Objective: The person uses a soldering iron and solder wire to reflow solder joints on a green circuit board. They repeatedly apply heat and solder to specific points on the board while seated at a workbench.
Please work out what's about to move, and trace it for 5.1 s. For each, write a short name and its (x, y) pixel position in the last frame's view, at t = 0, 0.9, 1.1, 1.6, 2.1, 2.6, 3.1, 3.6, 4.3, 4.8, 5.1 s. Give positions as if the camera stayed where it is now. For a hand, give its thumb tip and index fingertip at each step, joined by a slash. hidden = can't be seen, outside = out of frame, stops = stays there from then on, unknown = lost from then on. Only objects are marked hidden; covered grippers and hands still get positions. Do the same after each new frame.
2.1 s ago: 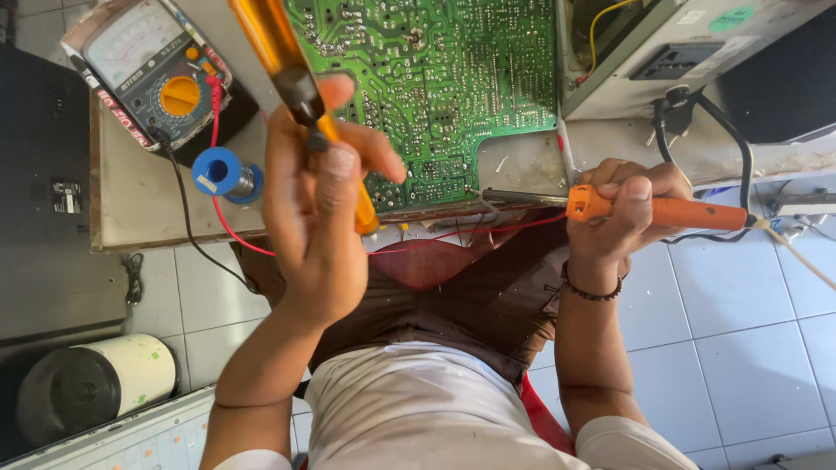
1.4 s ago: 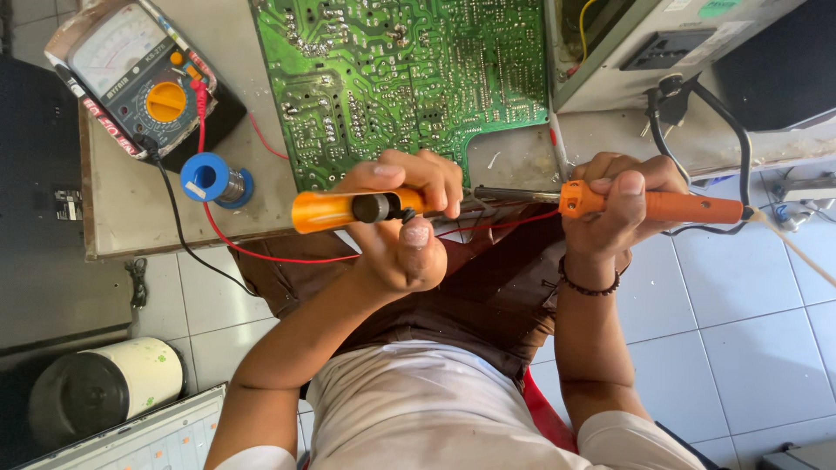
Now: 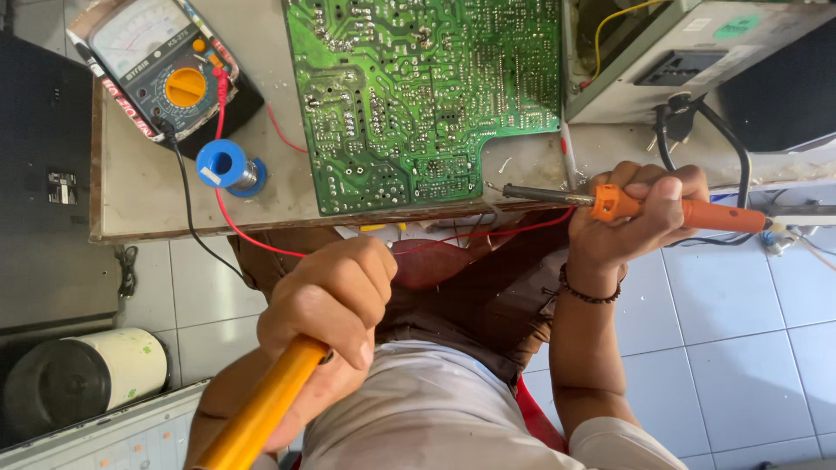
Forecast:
gold desoldering pump: (298, 366) (371, 308) (361, 295) (351, 279) (378, 287) (175, 160) (297, 82) (289, 137) stops
blue solder wire spool: (231, 168) (231, 168) (231, 168) (231, 168) (231, 168) (231, 168) (231, 168) (231, 168) (386, 232) (437, 223) (446, 217)
left hand: (262, 440)/(366, 353) (371, 302)/(388, 303) (357, 291)/(370, 285) (354, 289)/(367, 289) (397, 308)/(401, 260) (213, 205)/(141, 114) (291, 145)/(290, 105) (258, 192)/(211, 128) (416, 253)/(409, 196) (449, 236)/(451, 202) (457, 228)/(466, 190)
right hand: (664, 192)/(769, 207) (658, 186)/(720, 175) (662, 187)/(770, 222) (656, 184)/(643, 197) (652, 185)/(639, 203) (665, 185)/(655, 202) (671, 190)/(749, 180) (664, 186)/(652, 207) (659, 189)/(652, 202) (664, 190)/(647, 203) (658, 190)/(643, 205)

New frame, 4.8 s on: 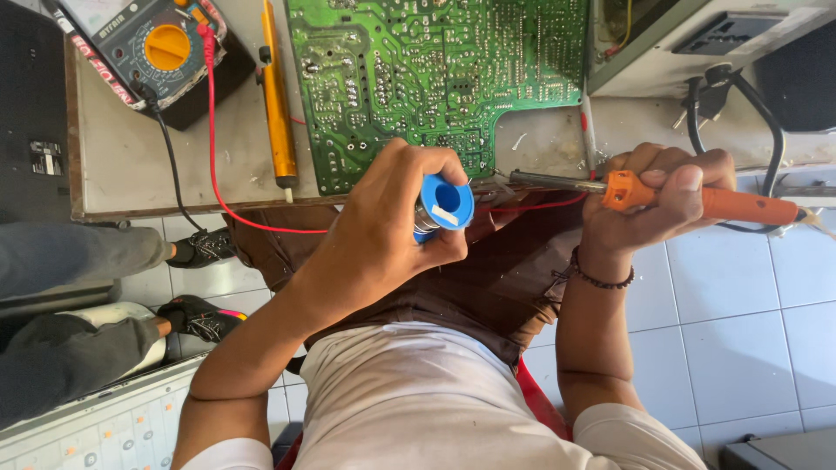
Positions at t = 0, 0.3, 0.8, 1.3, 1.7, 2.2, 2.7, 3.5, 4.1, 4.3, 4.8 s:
orange soldering iron: (640, 193) (635, 194) (627, 198) (624, 198) stops
blue solder wire spool: (440, 206) (450, 200) (462, 188) (459, 187) (469, 193) (467, 191) (469, 193) (472, 191) (426, 191) (377, 186) (396, 201)
left hand: (452, 220)/(456, 184) (462, 211)/(473, 171) (466, 198)/(481, 150) (466, 198)/(481, 151) (470, 200)/(486, 159) (470, 192)/(486, 155) (469, 193)/(490, 158) (471, 194)/(492, 154) (460, 200)/(451, 154) (420, 195)/(400, 149) (427, 219)/(413, 169)
right hand: (688, 171)/(665, 185) (681, 172)/(662, 187) (673, 175)/(655, 192) (672, 176)/(655, 192) (667, 179)/(649, 195) (663, 177)/(641, 196) (666, 177)/(642, 197) (667, 179)/(642, 200) (672, 179)/(646, 198) (666, 175)/(644, 196) (668, 174)/(651, 193)

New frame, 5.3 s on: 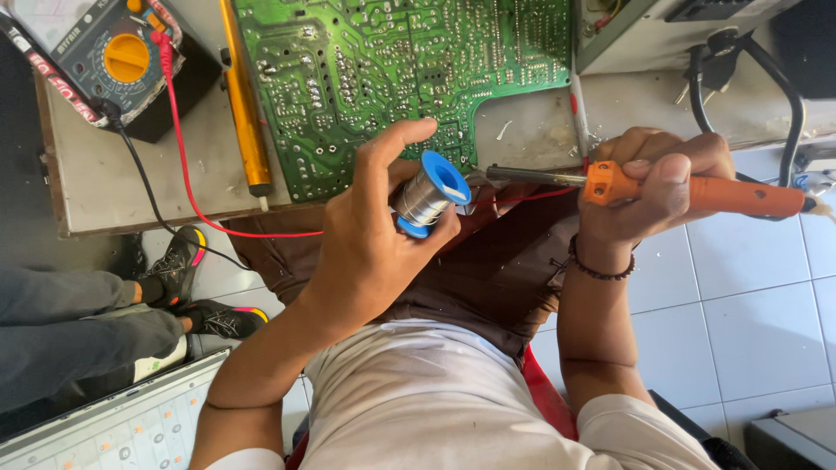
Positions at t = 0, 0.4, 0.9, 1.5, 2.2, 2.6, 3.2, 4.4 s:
orange soldering iron: (620, 185) (620, 189) (636, 184) (656, 186) (658, 168) (647, 167) (631, 134) (548, 193)
blue solder wire spool: (431, 193) (440, 187) (370, 273) (415, 251) (161, 138) (190, 170) (177, 202) (381, 270)
left hand: (443, 202)/(427, 134) (443, 190)/(438, 132) (418, 279)/(360, 258) (432, 260)/(429, 234) (184, 144)/(155, 115) (209, 166)/(164, 123) (231, 184)/(164, 172) (428, 291)/(409, 261)
right hand: (676, 158)/(652, 178) (673, 162)/(654, 184) (690, 158)/(672, 173) (715, 163)/(677, 175) (713, 149)/(828, 183) (705, 146)/(690, 164) (649, 175)/(672, 158) (505, 251)/(556, 254)

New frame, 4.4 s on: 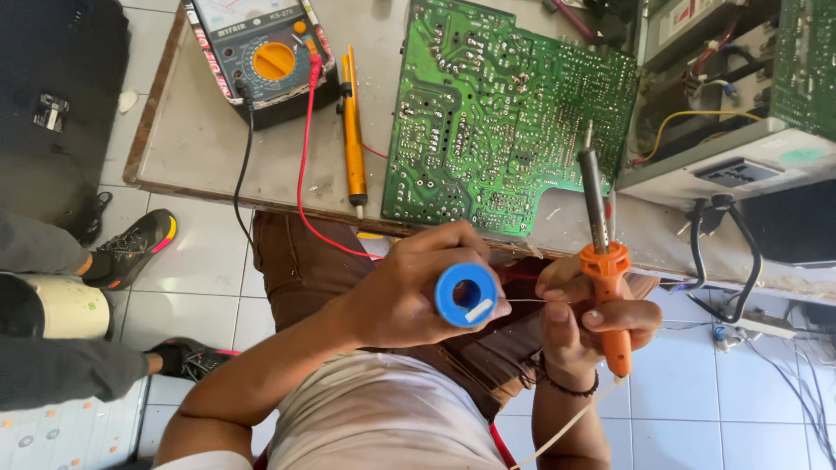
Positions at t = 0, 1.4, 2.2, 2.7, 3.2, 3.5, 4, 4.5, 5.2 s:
orange soldering iron: (606, 272) (644, 278) (639, 279) (638, 279) (643, 281) (638, 281) stops
blue solder wire spool: (465, 295) (474, 256) (471, 255) (476, 254) (478, 256) (480, 255) (483, 253) stops
left hand: (503, 322)/(492, 294) (482, 235)/(474, 232) (480, 231)/(471, 232) (483, 231)/(473, 234) (488, 234)/(478, 233) (492, 234)/(478, 232) stops
right hand: (561, 308)/(601, 320) (688, 270)/(669, 294) (680, 268)/(656, 287) (679, 265)/(656, 288) (688, 270)/(662, 288) (682, 271)/(660, 291) stops

